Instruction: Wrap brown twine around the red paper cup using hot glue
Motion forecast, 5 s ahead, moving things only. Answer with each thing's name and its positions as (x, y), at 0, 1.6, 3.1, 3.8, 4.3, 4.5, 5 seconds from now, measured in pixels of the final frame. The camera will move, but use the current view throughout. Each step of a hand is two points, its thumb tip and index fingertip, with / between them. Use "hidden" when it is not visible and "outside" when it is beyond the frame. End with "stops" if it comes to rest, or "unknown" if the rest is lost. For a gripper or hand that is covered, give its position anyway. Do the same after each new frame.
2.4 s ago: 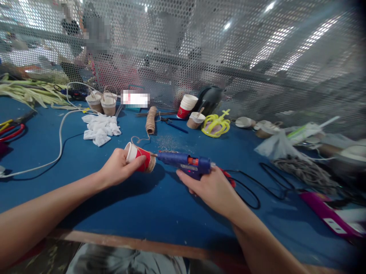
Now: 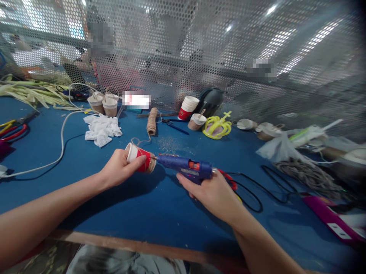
red paper cup: (141, 159) hidden (147, 170) stops
blue hot glue gun: (187, 166) (186, 168) (184, 140) stops
brown twine strand: (142, 142) (142, 142) (154, 153) (163, 155) (163, 155) stops
right hand: (180, 173)/(178, 176) (175, 178)/(178, 183) (149, 150)/(151, 151) (162, 143)/(166, 147) (159, 146)/(162, 151) (158, 148)/(160, 153) (155, 153)/(159, 156)

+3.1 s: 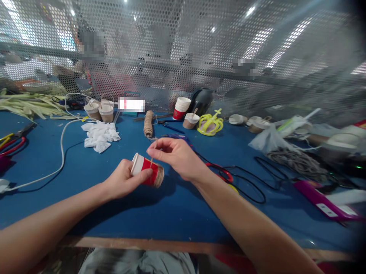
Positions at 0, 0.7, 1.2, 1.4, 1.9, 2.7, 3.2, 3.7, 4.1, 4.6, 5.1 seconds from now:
red paper cup: (148, 171) (145, 172) (147, 173) (147, 173) (147, 173) (142, 164) (147, 160) (142, 162) (138, 160) (138, 157) (139, 160)
blue hot glue gun: (179, 139) (179, 139) (179, 139) (179, 139) (179, 139) (179, 139) (179, 139) (179, 139) (181, 141) (182, 149) (174, 164)
brown twine strand: (153, 155) (161, 156) (161, 156) (160, 158) (159, 157) (156, 153) (145, 145) stops
left hand: (152, 171)/(139, 182) (151, 162)/(142, 173) (151, 167)/(143, 180) (151, 170)/(140, 182) (149, 172)/(134, 186) (145, 163)/(140, 177) (149, 160)/(152, 160) (150, 153)/(147, 157) (145, 153)/(143, 155) (142, 150)/(142, 156) (143, 151)/(144, 158)
right hand: (147, 152)/(150, 152) (159, 144)/(163, 148) (157, 147)/(160, 152) (156, 149)/(158, 154) (153, 154)/(157, 157) (158, 145)/(159, 156) (158, 162)/(165, 165) (166, 151)/(168, 156) (180, 138)/(181, 136) (174, 158)/(176, 160) (170, 171)/(177, 176)

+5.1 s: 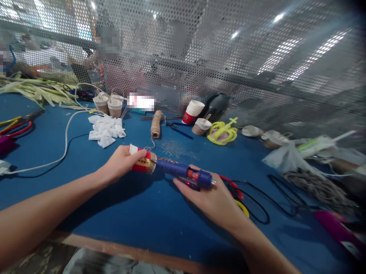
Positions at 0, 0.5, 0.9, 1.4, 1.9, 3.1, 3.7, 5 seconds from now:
blue hot glue gun: (186, 174) (182, 180) (182, 182) (189, 178) (194, 173) (187, 184) (195, 177) (188, 146)
left hand: (149, 152)/(148, 159) (149, 150)/(147, 158) (148, 150)/(147, 158) (152, 154)/(152, 159) (151, 161)/(150, 166) (148, 152)/(148, 159) (152, 158)/(151, 163) (149, 157)/(148, 164)
right hand: (177, 178)/(183, 184) (177, 182)/(180, 190) (179, 186)/(179, 190) (183, 181)/(186, 190) (181, 177)/(187, 185) (179, 187)/(177, 190) (183, 183)/(188, 188) (187, 142)/(186, 143)

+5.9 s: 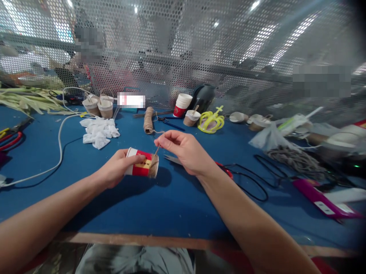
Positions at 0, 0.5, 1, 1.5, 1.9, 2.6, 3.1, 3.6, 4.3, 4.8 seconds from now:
red paper cup: (143, 164) (144, 169) (143, 167) (144, 166) (146, 167) (146, 166) (146, 166) (147, 167) (137, 156) (137, 157)
brown twine strand: (157, 150) (157, 154) (158, 154) (159, 153) (157, 153) (158, 153) (156, 153) (157, 154) (149, 141) (149, 141)
left hand: (149, 156)/(146, 159) (152, 160)/(149, 164) (151, 159)/(148, 163) (152, 159)/(149, 162) (152, 161)/(150, 167) (153, 164)/(150, 167) (151, 165)/(150, 170) (152, 167)/(151, 171) (138, 145)/(143, 146) (140, 146)/(144, 147)
right hand: (156, 138)/(157, 143) (155, 141)/(158, 146) (157, 141)/(160, 148) (157, 140)/(160, 147) (154, 142)/(158, 149) (155, 143)/(158, 151) (153, 148)/(156, 155) (153, 151)/(157, 157) (150, 153)/(152, 154) (149, 159)/(150, 158)

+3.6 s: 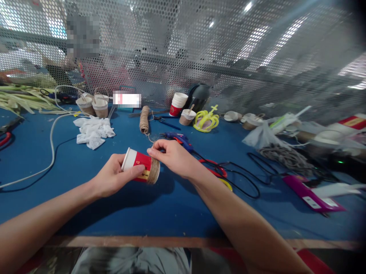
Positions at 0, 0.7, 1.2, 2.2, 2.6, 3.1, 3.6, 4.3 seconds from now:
red paper cup: (141, 167) (132, 156) (132, 156) (133, 158) (134, 158) (139, 158) (136, 161) (135, 160)
brown twine strand: (152, 154) (142, 143) stops
left hand: (147, 167)/(145, 171) (133, 144)/(138, 146) (135, 145)/(139, 147) (134, 147)/(139, 148) (136, 146)/(140, 149) (144, 155)/(147, 157) (143, 153)/(141, 157) (141, 152)/(138, 159)
right hand: (148, 150)/(153, 156) (145, 152)/(147, 154) (144, 158)/(145, 158) (146, 162)/(147, 161) (146, 162)/(147, 162) (153, 160)/(158, 162) (180, 136)/(177, 140) (175, 153)/(176, 154)

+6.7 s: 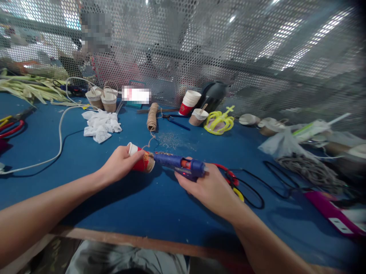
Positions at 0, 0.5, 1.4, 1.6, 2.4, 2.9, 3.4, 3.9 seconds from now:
blue hot glue gun: (181, 165) (181, 168) (181, 173) (184, 170) (192, 166) (190, 168) (183, 174) (181, 175)
right hand: (178, 172)/(183, 178) (177, 175)/(180, 180) (179, 179)/(181, 184) (181, 176)/(184, 182) (184, 172)/(191, 177) (182, 174)/(185, 180) (179, 180)/(178, 183) (179, 181)/(182, 187)

